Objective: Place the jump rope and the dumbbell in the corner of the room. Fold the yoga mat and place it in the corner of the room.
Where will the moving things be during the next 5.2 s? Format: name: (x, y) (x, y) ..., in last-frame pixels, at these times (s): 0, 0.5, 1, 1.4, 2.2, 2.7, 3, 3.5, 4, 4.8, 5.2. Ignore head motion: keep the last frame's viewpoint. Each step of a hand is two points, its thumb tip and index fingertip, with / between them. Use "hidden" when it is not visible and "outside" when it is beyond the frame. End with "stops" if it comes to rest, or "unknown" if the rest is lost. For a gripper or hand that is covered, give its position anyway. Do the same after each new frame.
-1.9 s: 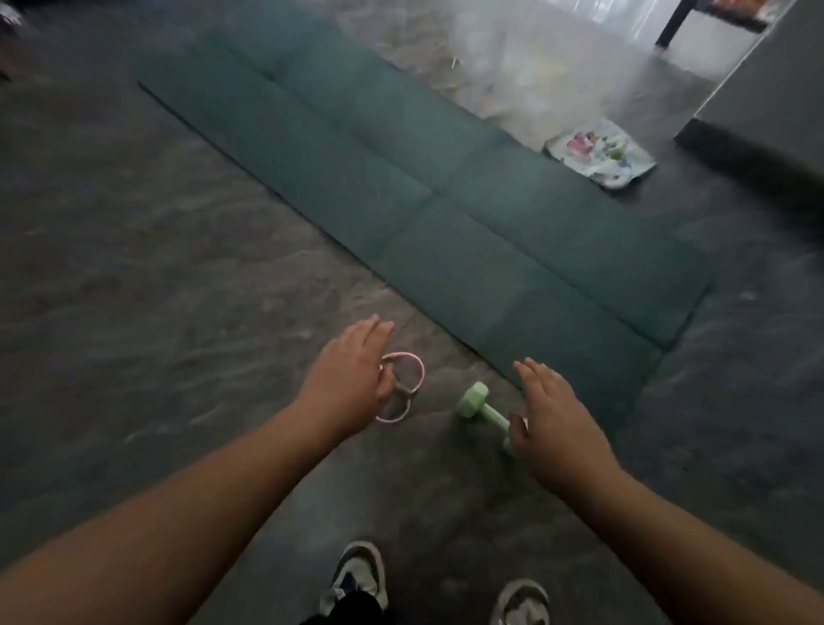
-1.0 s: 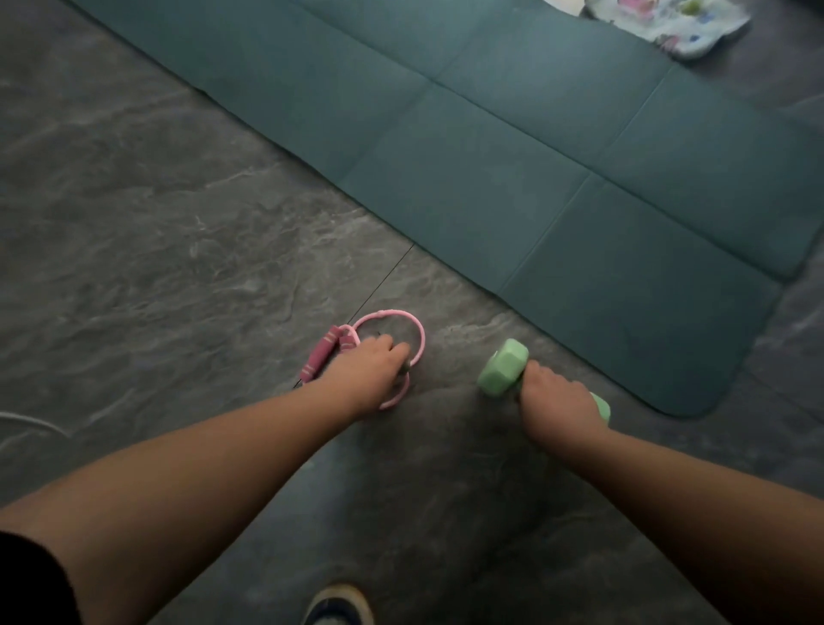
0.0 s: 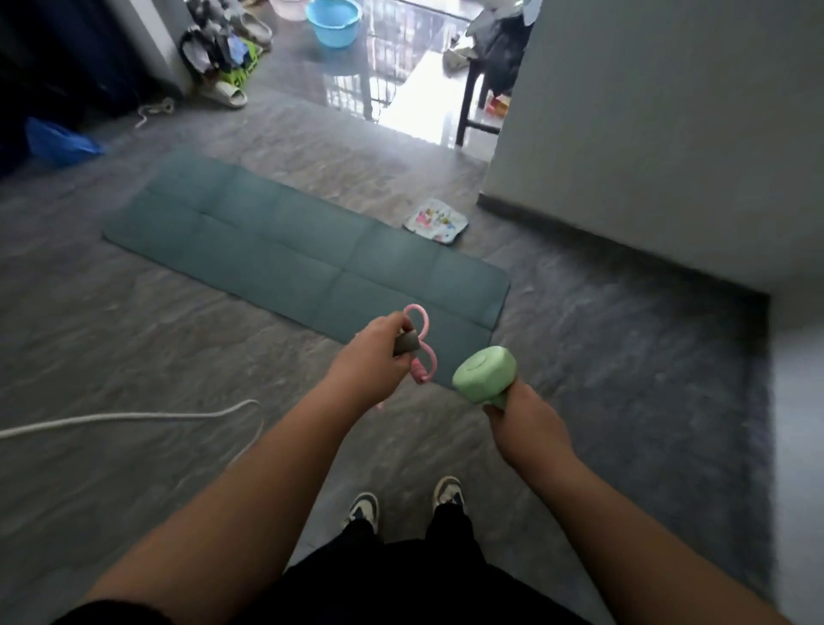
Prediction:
pink jump rope: (417, 348) (565, 444) outside outside outside outside (766, 429) (739, 443) (737, 444) (744, 437) (744, 437)
light green dumbbell: (493, 393) (667, 545) outside outside outside (810, 483) (742, 479) (725, 483) (726, 489) (773, 490) (773, 490)
left hand: (408, 353)/(411, 334) (585, 421)/(591, 403) outside outside outside outside (773, 429)/(778, 426) (750, 441)/(753, 435) (732, 438)/(741, 440) outside outside
right hand: (485, 404)/(496, 385) (649, 552)/(662, 549) outside outside outside (817, 470)/(819, 482) (750, 467)/(748, 477) (737, 474)/(731, 486) (738, 480)/(731, 493) outside outside

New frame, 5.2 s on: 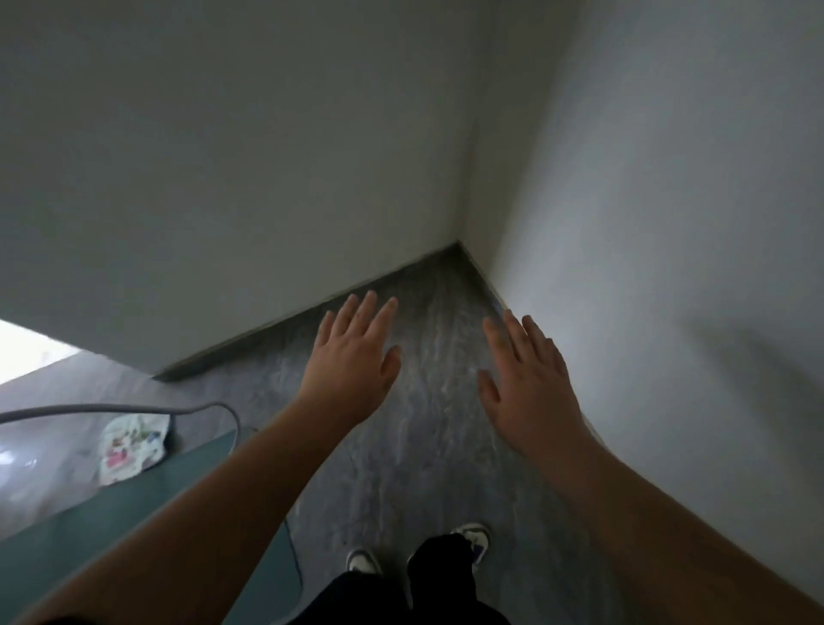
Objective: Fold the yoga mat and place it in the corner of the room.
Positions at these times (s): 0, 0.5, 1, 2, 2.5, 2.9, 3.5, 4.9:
green foldable yoga mat: (109, 535) (109, 535) (109, 535) (109, 535) (109, 535) (109, 535) (109, 535) outside
left hand: (397, 345)/(389, 295) outside outside unknown
right hand: (483, 369)/(493, 319) outside/(116, 530) outside unknown

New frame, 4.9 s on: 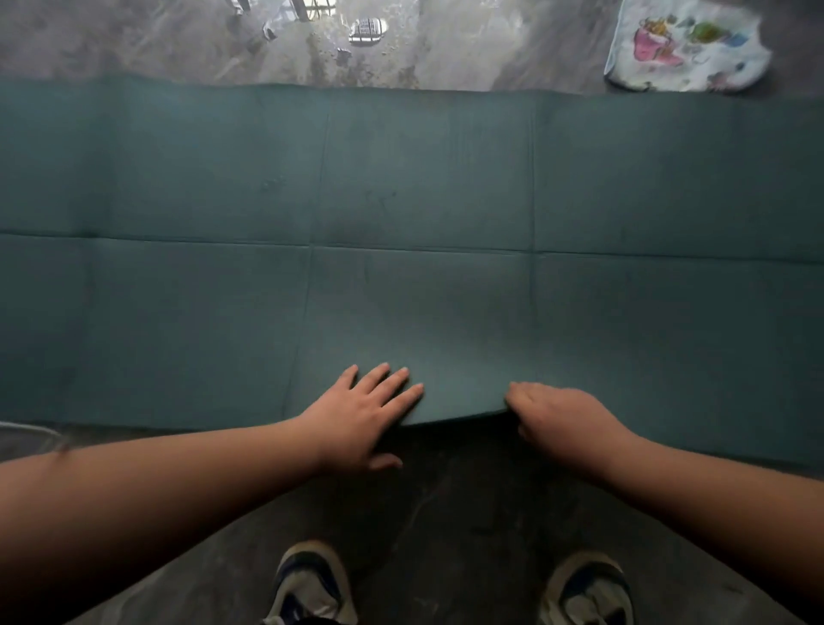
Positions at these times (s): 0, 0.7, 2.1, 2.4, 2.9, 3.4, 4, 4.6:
green foldable yoga mat: (412, 251) (402, 231) (440, 247) (447, 261) (438, 264) (439, 263) (396, 251) (490, 269)
left hand: (400, 450)/(419, 380) (311, 320)/(352, 305) (415, 237)/(423, 180) (427, 245)/(421, 199) (430, 269)/(423, 229) (429, 268)/(421, 230) (526, 242)/(526, 183) (811, 307)/(821, 248)
right hand: (529, 425)/(524, 410) (598, 341)/(570, 307) (530, 234)/(533, 181) (515, 280)/(523, 235) (507, 272)/(520, 233) (506, 273)/(518, 234) (614, 270)/(634, 216) outside

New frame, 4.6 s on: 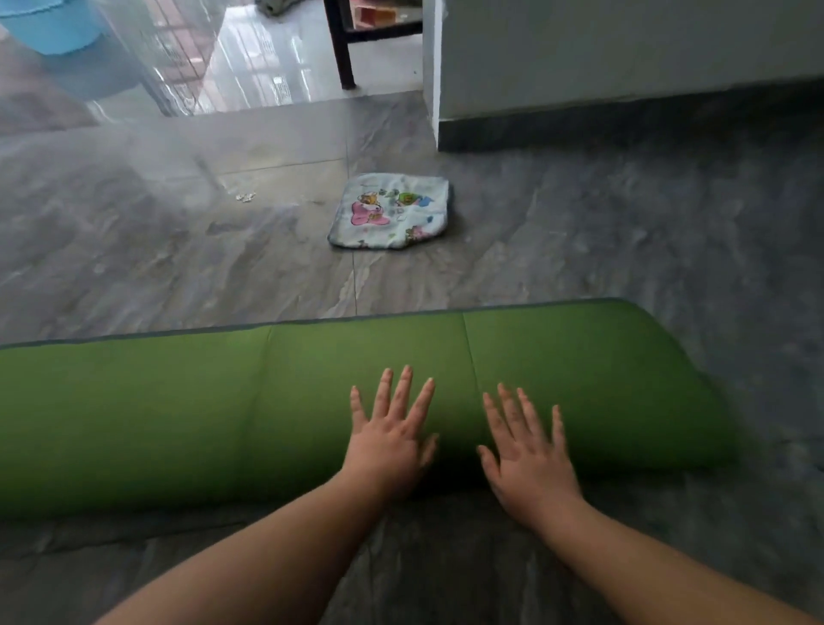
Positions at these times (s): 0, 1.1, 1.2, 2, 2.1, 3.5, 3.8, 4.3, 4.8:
green foldable yoga mat: (245, 419) (291, 404) (294, 404) (265, 413) (244, 422) (182, 416) (179, 410) (175, 364) (306, 392)
left hand: (436, 430)/(429, 375) (462, 467)/(474, 426) (477, 473)/(485, 428) (396, 448)/(404, 384) (352, 450)/(349, 387) (250, 510)/(273, 460) (207, 496)/(215, 432) (249, 358)/(245, 306) (421, 370)/(414, 307)
right hand: (482, 450)/(492, 403) (566, 469)/(607, 433) (585, 472)/(638, 454) (498, 442)/(517, 409) (466, 452)/(478, 405) (311, 490)/(294, 441) (332, 456)/(290, 413) (357, 365)/(349, 301) (413, 380)/(445, 323)

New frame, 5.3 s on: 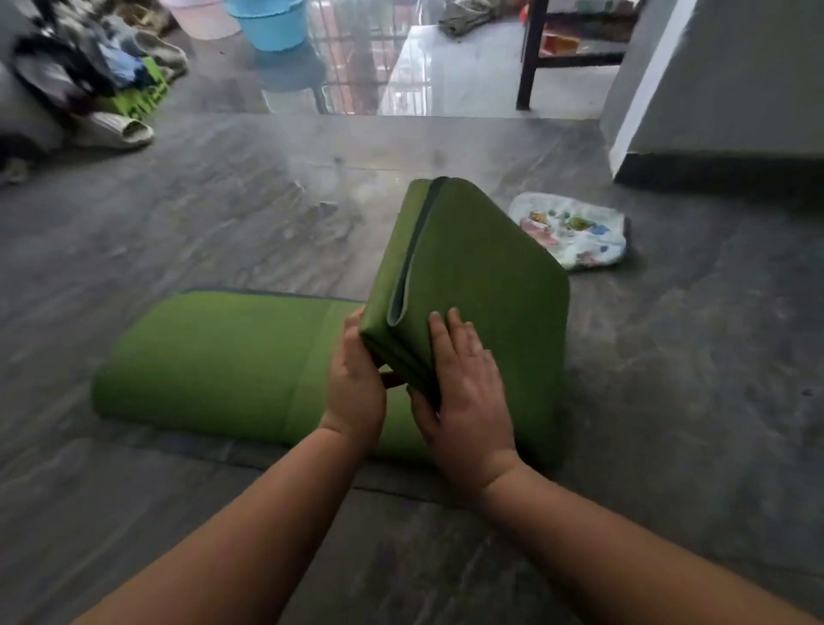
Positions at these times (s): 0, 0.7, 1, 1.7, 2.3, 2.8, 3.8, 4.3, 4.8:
green foldable yoga mat: (412, 335) (326, 369) (323, 365) (403, 287) (596, 292) (616, 261) hidden hidden hidden
left hand: (349, 316)/(382, 310) (283, 403)/(282, 405) (243, 425)/(244, 407) (387, 360)/(368, 303) (578, 373)/(581, 316) (583, 343)/(598, 282) unknown
right hand: (416, 388)/(436, 314) (341, 442)/(312, 394) (347, 432)/(317, 390) (470, 363)/(497, 298) (601, 396)/(653, 344) (608, 352)/(673, 316) unknown

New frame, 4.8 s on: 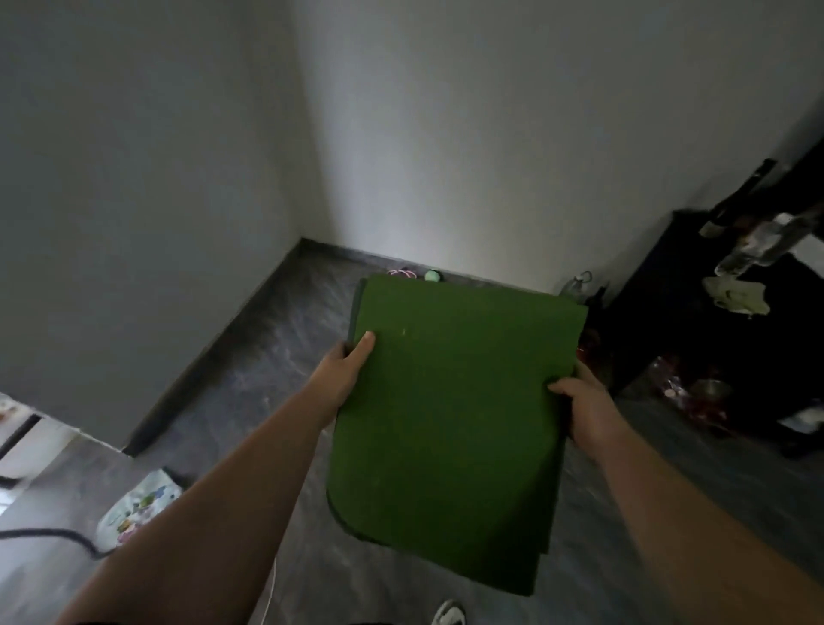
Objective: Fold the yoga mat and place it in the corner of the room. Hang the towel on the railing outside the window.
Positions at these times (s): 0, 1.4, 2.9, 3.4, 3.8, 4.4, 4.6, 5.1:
green foldable yoga mat: (453, 419) (494, 228) (475, 305) (476, 301) (476, 304) (471, 262) stops
left hand: (373, 328)/(372, 344) (463, 209)/(457, 213) (456, 291)/(451, 280) (471, 309)/(471, 299) (471, 312)/(470, 302) (459, 280)/(457, 272) (451, 254)/(448, 248) (426, 153)/(422, 145)
right hand: (548, 391)/(541, 356) (533, 243)/(536, 237) (501, 302)/(511, 296) (484, 309)/(491, 303) (484, 315)/(491, 309) (482, 281)/(485, 269) (477, 255)/(479, 245) (469, 152)/(470, 137)

